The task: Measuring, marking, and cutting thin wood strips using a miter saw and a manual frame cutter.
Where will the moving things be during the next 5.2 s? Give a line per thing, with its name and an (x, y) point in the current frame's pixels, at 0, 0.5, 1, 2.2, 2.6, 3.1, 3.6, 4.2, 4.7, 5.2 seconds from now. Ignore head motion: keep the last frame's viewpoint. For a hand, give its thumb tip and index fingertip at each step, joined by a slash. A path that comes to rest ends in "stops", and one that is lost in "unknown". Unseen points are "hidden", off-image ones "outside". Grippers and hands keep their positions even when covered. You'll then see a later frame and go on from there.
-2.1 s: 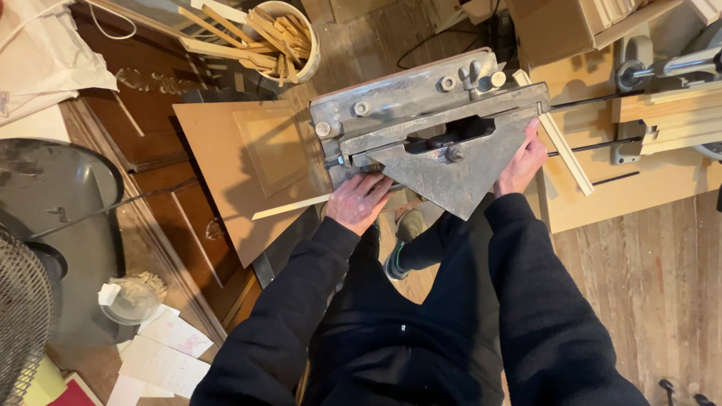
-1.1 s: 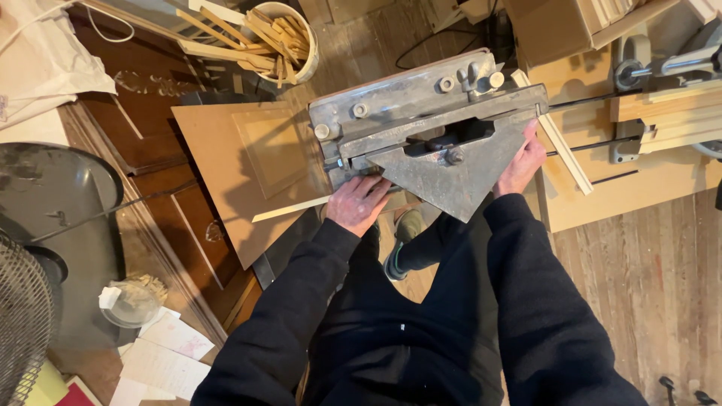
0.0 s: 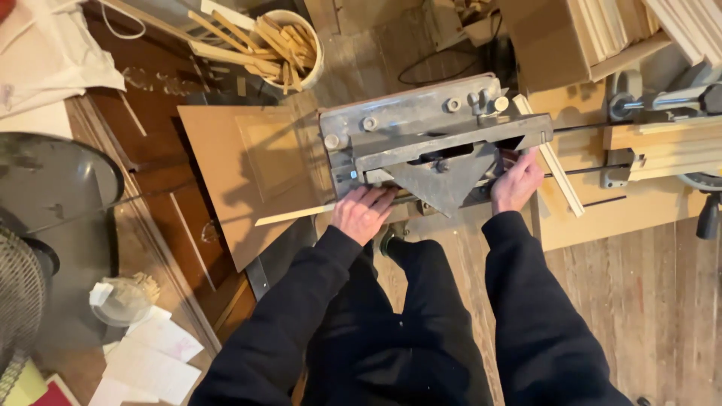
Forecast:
thin mitered wood strip: (331, 209) (327, 210) (319, 211) (458, 370) (480, 365) outside hidden outside outside outside
thin mitered wood strip: (549, 156) (549, 156) (549, 156) (542, 158) (564, 154) outside outside outside outside outside
left hand: (389, 204)/(394, 190) (389, 209)/(391, 191) (365, 211)/(371, 198) (474, 345)/(481, 335) (490, 377)/(485, 316) outside unknown
right hand: (533, 147)/(507, 149) (530, 145)/(507, 159) (520, 151)/(515, 145) (547, 187)/(557, 175) (562, 174)/(566, 168) outside outside (596, 251)/(659, 185) (562, 232)/(595, 169) (533, 231)/(559, 175)

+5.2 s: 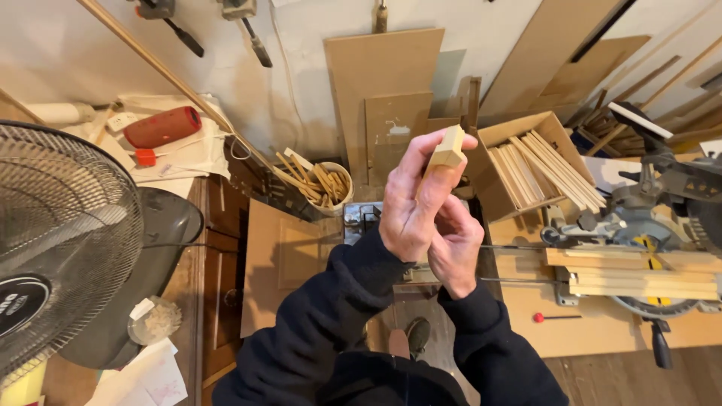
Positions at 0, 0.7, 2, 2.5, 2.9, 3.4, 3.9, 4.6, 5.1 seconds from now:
thin mitered wood strip: (441, 164) (452, 190) (646, 195) (650, 311) (627, 307) (662, 346) (625, 337) outside (615, 297)
thin mitered wood strip: (451, 166) (460, 189) (650, 196) (653, 313) (629, 310) (665, 350) (628, 341) outside (619, 299)
thin pale wood strip: (643, 292) (643, 292) (643, 292) (643, 292) (626, 287) (679, 314) (608, 260) (640, 351) (596, 272)
left hand: (449, 165)/(457, 139) (448, 162)/(485, 137) unknown
right hand: (416, 216)/(427, 190) (463, 246)/(476, 224) (621, 225)/(620, 226) (602, 303)/(600, 307) (582, 284)/(576, 292) (598, 329)/(602, 337) (560, 354)/(573, 349) (615, 350)/(619, 341) (612, 347)/(599, 323)

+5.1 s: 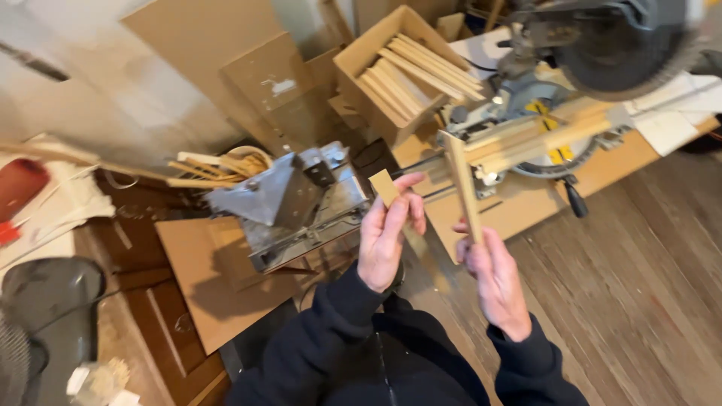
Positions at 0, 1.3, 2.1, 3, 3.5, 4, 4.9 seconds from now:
thin mitered wood strip: (465, 197) (451, 220) (380, 234) (375, 259) (361, 258) (366, 244) (370, 244)
thin mitered wood strip: (468, 197) (455, 220) (388, 231) (379, 255) (368, 250) (374, 234) (377, 235)
thin pale wood strip: (389, 197) (387, 241) (376, 235) (378, 261) (361, 264) (367, 250) (375, 249)
left hand: (399, 200)/(415, 174) (355, 177)/(370, 177) (355, 204)/(363, 190) (386, 285)/(374, 245) (327, 293)/(372, 221) (346, 246)/(335, 228) (351, 249)/(340, 233)
right hand: (470, 247)/(459, 227) (456, 251)/(466, 237) (394, 268)/(404, 253) (391, 285)/(407, 273) (385, 302)/(404, 279) (395, 280)/(406, 267) (397, 279)/(412, 266)

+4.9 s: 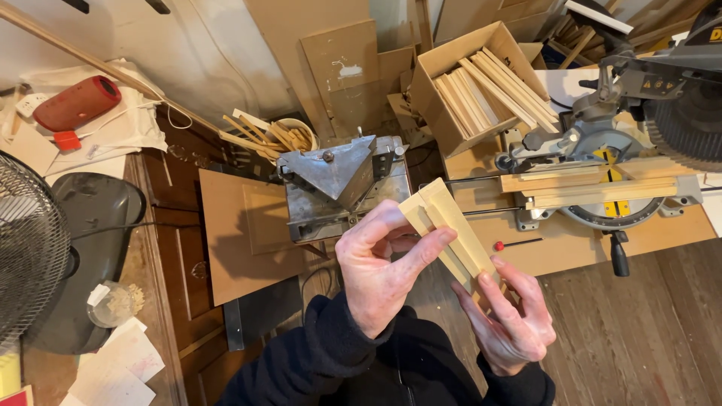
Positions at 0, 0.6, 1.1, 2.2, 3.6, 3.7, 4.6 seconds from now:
thin mitered wood strip: (451, 239) (450, 243) (439, 256) (399, 242) (365, 226) (364, 229) (349, 223)
thin mitered wood strip: (461, 231) (461, 235) (447, 247) (404, 232) (369, 216) (367, 219) (354, 212)
thin pale wood strip: (441, 247) (440, 251) (431, 267) (393, 253) (360, 236) (359, 241) (344, 236)
left hand: (447, 238)/(438, 219) (448, 246)/(436, 222) (398, 248)/(407, 203) (433, 296)/(446, 248) (353, 232)/(347, 194) (360, 237)/(354, 198) (345, 244)/(336, 193)
right hand: (456, 282)/(485, 272) (457, 286)/(484, 277) (453, 296)/(478, 285) (440, 307)/(479, 261) (491, 296)/(511, 274) (484, 308)/(505, 277) (488, 316)/(498, 282)

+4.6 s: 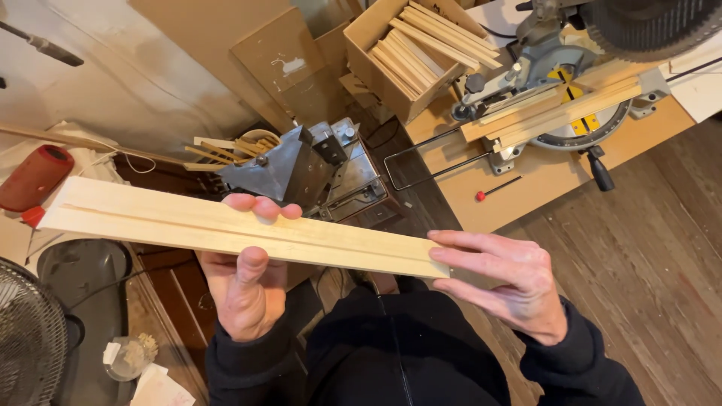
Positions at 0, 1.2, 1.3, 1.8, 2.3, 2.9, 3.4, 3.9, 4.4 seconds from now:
thin mitered wood strip: (265, 231) (346, 234) (354, 239) (381, 256) (338, 220) (298, 215) (373, 231) (381, 248) (383, 243)
thin mitered wood strip: (267, 219) (347, 221) (355, 227) (381, 242) (342, 208) (302, 205) (382, 224) (387, 238) (387, 233)
thin pale wood strip: (263, 246) (344, 248) (353, 253) (380, 269) (335, 232) (294, 228) (364, 240) (377, 263) (379, 257)
left hand: (260, 255)/(248, 203) (358, 277)/(350, 233) (362, 285)/(358, 238) (381, 301)/(387, 264) (347, 263)/(346, 216) (304, 242)/(301, 195) (397, 245)/(378, 206) (402, 241)/(383, 204) (414, 248)/(388, 205)
right hand: (438, 284)/(436, 249) (448, 263)/(452, 240) (450, 263)/(453, 241) (452, 258)/(459, 239) (442, 263)/(446, 240) (427, 267)/(428, 240) (364, 281)/(402, 235) (363, 278)/(385, 262) (365, 273)/(389, 276)

